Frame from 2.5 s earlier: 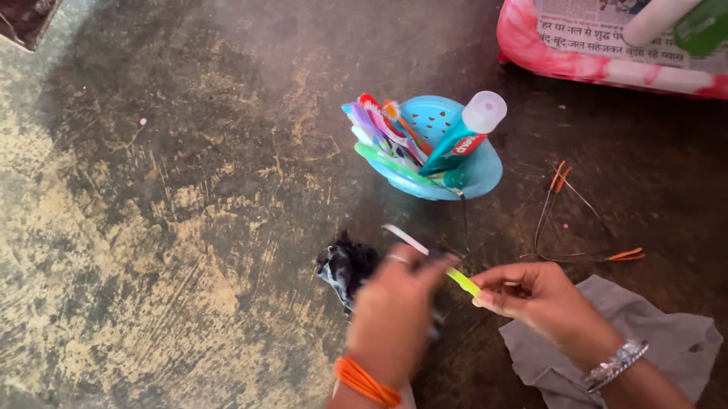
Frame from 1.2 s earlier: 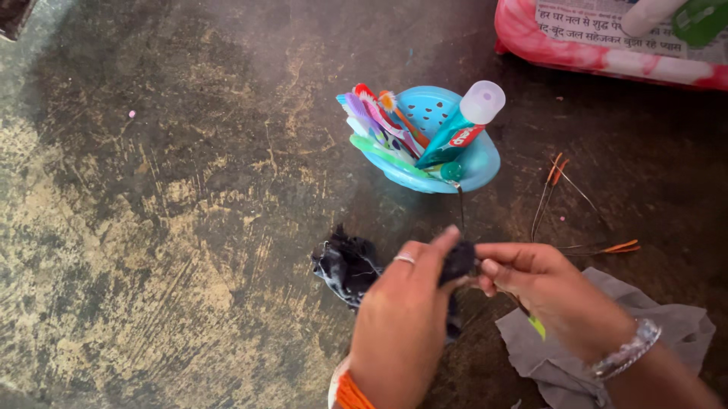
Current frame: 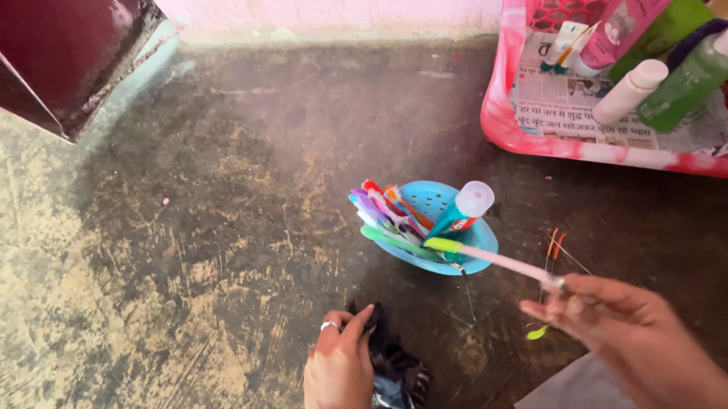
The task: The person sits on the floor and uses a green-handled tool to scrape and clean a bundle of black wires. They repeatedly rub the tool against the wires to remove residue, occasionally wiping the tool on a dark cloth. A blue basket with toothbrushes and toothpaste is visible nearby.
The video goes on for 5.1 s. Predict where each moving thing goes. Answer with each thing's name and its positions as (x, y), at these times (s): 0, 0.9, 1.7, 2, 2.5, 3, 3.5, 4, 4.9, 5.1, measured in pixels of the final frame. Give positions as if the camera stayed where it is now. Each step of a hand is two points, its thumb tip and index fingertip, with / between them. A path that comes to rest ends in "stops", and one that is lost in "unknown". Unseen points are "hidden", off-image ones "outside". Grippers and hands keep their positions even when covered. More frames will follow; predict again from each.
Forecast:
green-tipped metal tongue cleaner: (526, 273) (489, 285) (480, 281) (471, 298) (458, 279) (471, 286) stops
dark cloth rag: (390, 358) (397, 357) (399, 358) (400, 355) (376, 341) (383, 346) (381, 346) (382, 340) (377, 341) (395, 354)
plain steel tongue cleaner: (578, 264) (578, 264) (578, 264) (578, 264) (578, 264) (578, 264) (602, 282) (616, 296) (499, 397) (495, 391)
left hand: (369, 330)/(372, 303) (385, 333)/(387, 307) (391, 334)/(393, 311) (391, 334)/(395, 310) (412, 341)/(414, 319) (463, 373)/(464, 346) (461, 376)/(465, 349) (447, 365)/(448, 341) (433, 365)/(434, 345) (391, 339)/(391, 325)
right hand: (577, 303)/(557, 291) (503, 304)/(488, 270) (468, 247)/(468, 229) (450, 261)/(447, 236) (453, 279)/(454, 251) (559, 326)/(572, 318) (603, 292)/(621, 287) (655, 273)/(647, 267) (533, 398)/(551, 395) (528, 383)/(538, 381)

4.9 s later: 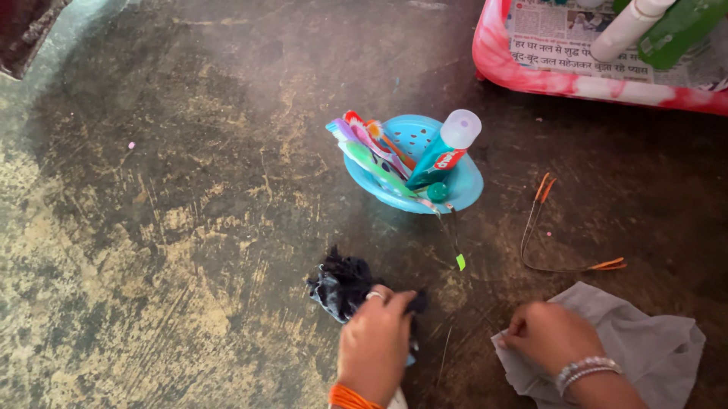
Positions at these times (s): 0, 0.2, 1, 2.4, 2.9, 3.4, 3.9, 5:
dark cloth rag: (355, 293) (373, 304) (371, 301) (393, 282) (393, 273) (448, 296) outside hidden
plain steel tongue cleaner: (472, 339) (467, 334) (453, 304) (468, 306) (492, 302) (531, 275) hidden hidden
left hand: (409, 313)/(410, 294) (368, 290)/(369, 276) (422, 290)/(430, 290) (353, 285)/(331, 286) (398, 296)/(403, 301) (496, 312)/(480, 298) outside/(700, 297) unknown
right hand: (504, 343)/(520, 340) (499, 330)/(509, 328) (461, 308)/(467, 300) (482, 300)/(481, 297) (501, 294)/(504, 292) (512, 306)/(500, 291) outside unknown

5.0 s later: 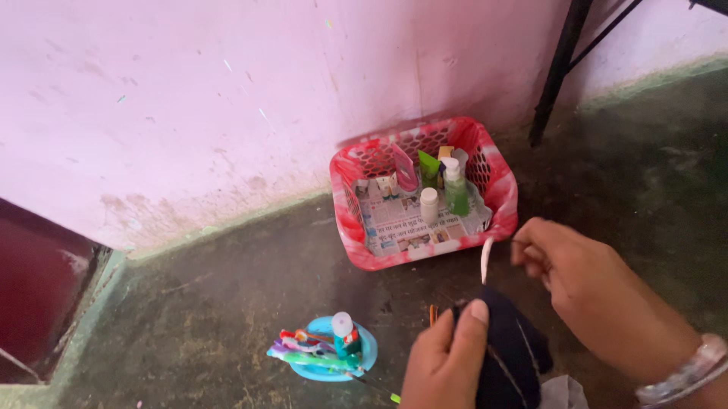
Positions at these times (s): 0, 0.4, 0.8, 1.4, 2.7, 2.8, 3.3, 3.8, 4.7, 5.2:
dark cloth rag: (506, 352) (526, 336) (530, 309) (522, 284) (469, 259) (462, 249) (464, 257) (431, 238) (466, 254) (487, 245)
plain steel tongue cleaner: (487, 257) (535, 243) hidden hidden (517, 216) (514, 226) (501, 277) (481, 272) (455, 209) (442, 177)
left hand: (478, 306)/(487, 318) (511, 297)/(487, 289) (510, 253)/(494, 254) (500, 238)/(497, 245) (413, 211)/(425, 209) (407, 207)/(426, 203) (404, 210)/(419, 196) (376, 213)/(398, 204) (417, 211)/(444, 201) (448, 220)/(471, 208)
right hand: (549, 269)/(521, 256) (573, 221)/(552, 216) (532, 231)/(511, 223) (537, 230)/(526, 227) (539, 220)/(542, 218) (515, 262)/(527, 259) (542, 236)/(545, 236) (488, 290)/(491, 274) (517, 305)/(487, 260) (523, 267)/(501, 213)

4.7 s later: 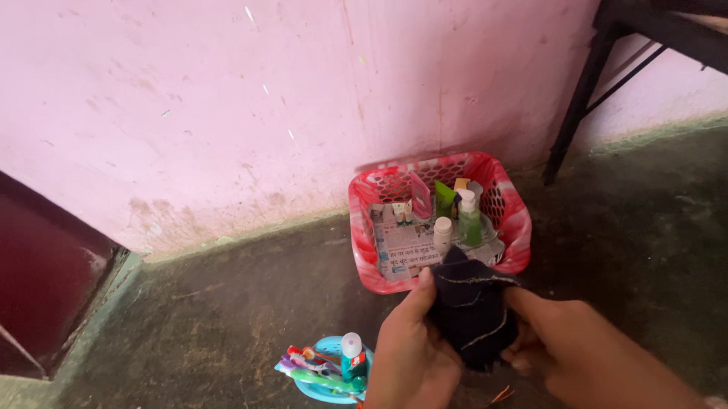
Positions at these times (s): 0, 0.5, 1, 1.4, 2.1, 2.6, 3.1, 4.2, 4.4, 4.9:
dark cloth rag: (471, 310) (491, 303) (493, 318) (498, 312) (373, 293) (363, 306) (405, 301) (471, 295) (439, 290) (514, 304)
plain steel tongue cleaner: (460, 266) (447, 235) (471, 229) (462, 220) (476, 370) (561, 308) (458, 254) (535, 232) (520, 245) hidden
left hand: (426, 268)/(450, 259) (455, 279)/(475, 267) (439, 276)/(475, 266) (447, 277)/(462, 283) (294, 267)/(325, 249) (271, 265)/(306, 266) (363, 255)/(388, 264) (471, 288)/(437, 259) (461, 257)/(412, 205) (506, 308)/(519, 275)
right hand: (520, 361)/(490, 315) (525, 323)/(503, 270) (560, 328)/(567, 307) (562, 296)/(552, 271) (573, 361)/(533, 355) (606, 323)/(590, 316) (476, 363)/(471, 255) (574, 251)/(546, 245) (569, 262)/(546, 262) (536, 310)/(542, 303)

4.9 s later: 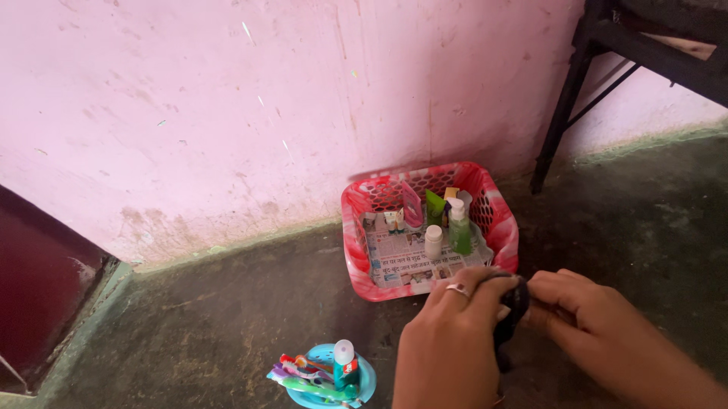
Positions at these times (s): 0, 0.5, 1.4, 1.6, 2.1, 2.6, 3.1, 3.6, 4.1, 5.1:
dark cloth rag: (506, 312) (524, 339) (508, 327) (503, 311) (448, 300) (486, 299) (480, 298) (500, 326) (472, 329) (499, 339)
plain steel tongue cleaner: hidden hidden (543, 273) (542, 268) (625, 191) (468, 259) (472, 243) (480, 251) (459, 251) (547, 276)
left hand: (499, 317)/(510, 284) (512, 294)/(509, 309) (496, 292)/(484, 300) (521, 302)/(480, 290) (447, 288)/(426, 283) (484, 297)/(494, 274) (489, 294)/(501, 269) (492, 291)/(496, 269) (441, 279)/(467, 279) (533, 340)/(524, 315)
right hand: (528, 319)/(534, 311) (549, 291)/(535, 312) (599, 249)/(569, 263) (593, 245)/(563, 258) (681, 210)/(675, 254) (517, 308)/(497, 293) (526, 300)/(512, 294) (522, 296)/(509, 290) (541, 323)/(498, 296) (549, 270)/(544, 287)

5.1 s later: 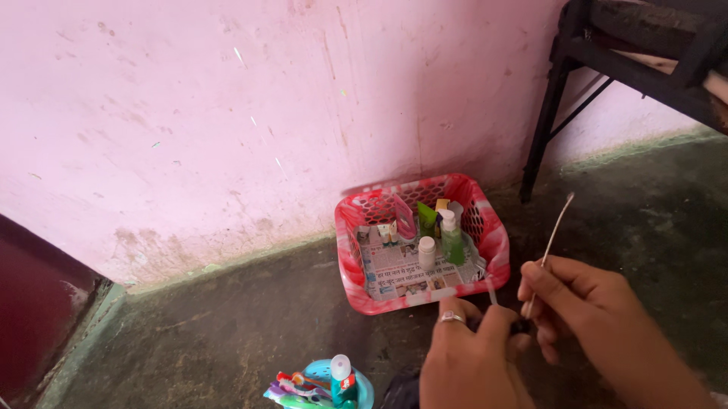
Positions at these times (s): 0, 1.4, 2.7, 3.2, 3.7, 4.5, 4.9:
dark cloth rag: (489, 347) (505, 334) (500, 316) (502, 328) (494, 328) (421, 288) (464, 294)
plain steel tongue cleaner: (535, 284) (537, 281) (520, 275) (598, 278) (576, 273) (479, 320) (448, 274)
left hand: (522, 347)/(513, 323) (528, 352)/(511, 319) (507, 330)/(495, 296) (504, 331)/(507, 310) (506, 335)/(490, 319) (416, 292)/(418, 270) (467, 316)/(470, 286)
right hand: (536, 278)/(533, 295) (557, 243)/(547, 257) (531, 271)/(497, 274) (609, 275)/(617, 294) (578, 259)/(576, 281) (483, 331)/(471, 329) (500, 302)/(482, 297)

